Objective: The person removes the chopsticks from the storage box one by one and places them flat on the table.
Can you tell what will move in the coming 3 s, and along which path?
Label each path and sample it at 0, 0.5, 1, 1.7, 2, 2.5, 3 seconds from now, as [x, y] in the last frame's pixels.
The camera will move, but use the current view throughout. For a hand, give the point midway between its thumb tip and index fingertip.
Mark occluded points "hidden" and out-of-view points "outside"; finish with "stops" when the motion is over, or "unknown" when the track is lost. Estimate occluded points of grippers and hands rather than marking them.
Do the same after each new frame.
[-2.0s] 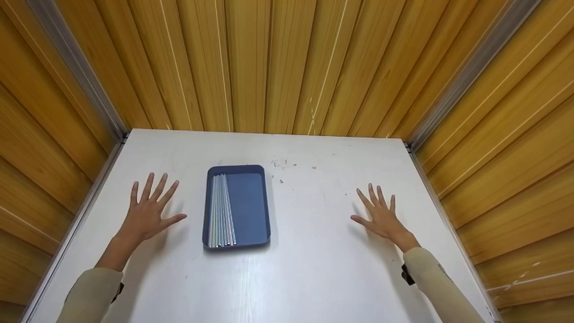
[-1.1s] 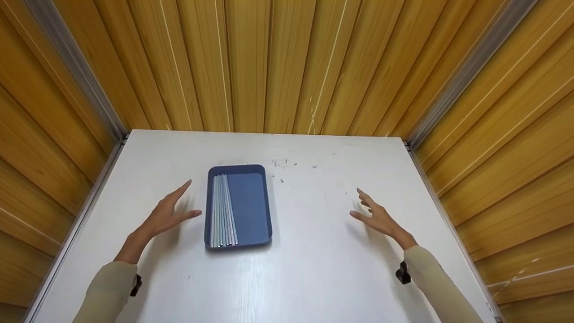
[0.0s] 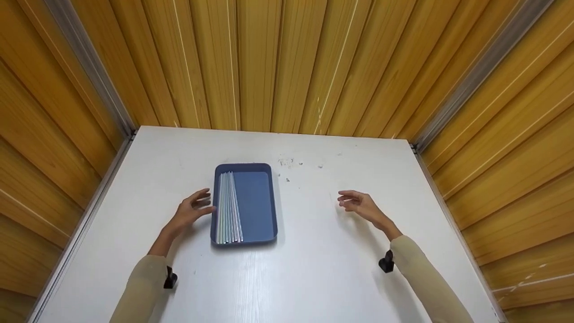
right hand: [345, 202] [338, 203] [333, 202] [317, 197] [305, 193] [284, 191] [261, 196]

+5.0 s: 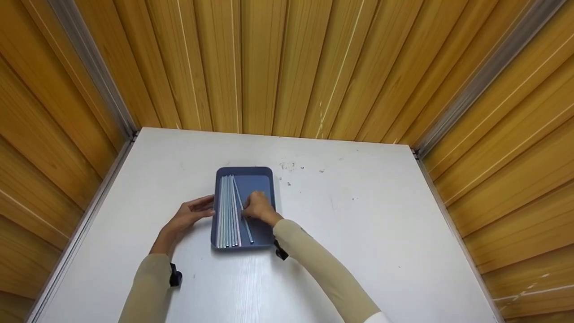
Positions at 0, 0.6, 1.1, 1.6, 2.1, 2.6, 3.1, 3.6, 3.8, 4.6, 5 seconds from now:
light blue straw-like chopstick: [242, 210] [247, 208] [244, 203] [256, 200] [273, 195] [291, 195] [299, 200] [301, 208] stops
right hand: [249, 216] [253, 213] [252, 210] [262, 205] [278, 201] [295, 200] [303, 207] [304, 213] [304, 214] [308, 213] [303, 203]

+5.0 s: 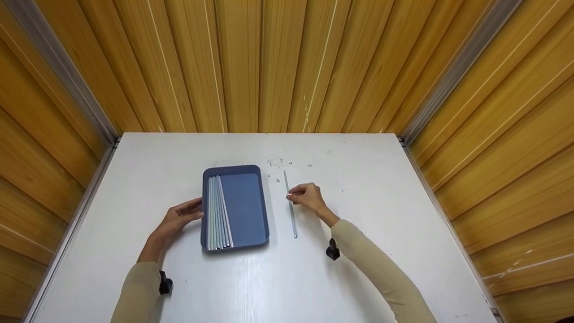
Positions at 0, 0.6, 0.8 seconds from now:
right hand: [293, 198] [271, 193] [266, 193]

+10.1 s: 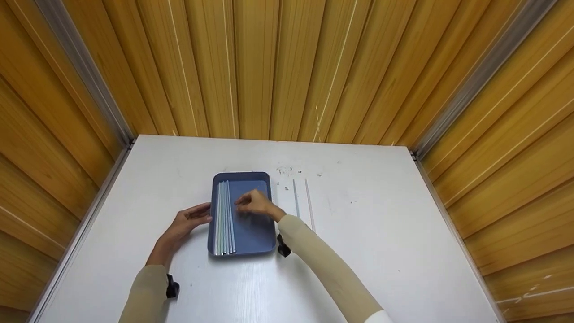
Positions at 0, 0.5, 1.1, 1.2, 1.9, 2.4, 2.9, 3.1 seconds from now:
light blue straw-like chopstick: [231, 216] [231, 216] [233, 216] [235, 214] [235, 206] [239, 201] [261, 193] [272, 191]
right hand: [241, 210] [237, 218] [238, 218] [239, 219] [240, 212] [244, 205] [266, 197] [276, 194]

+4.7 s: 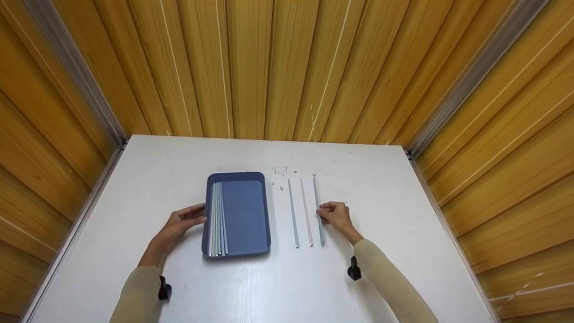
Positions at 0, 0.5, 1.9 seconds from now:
left hand: [210, 215] [211, 215] [215, 202]
right hand: [323, 213] [322, 216] [288, 192]

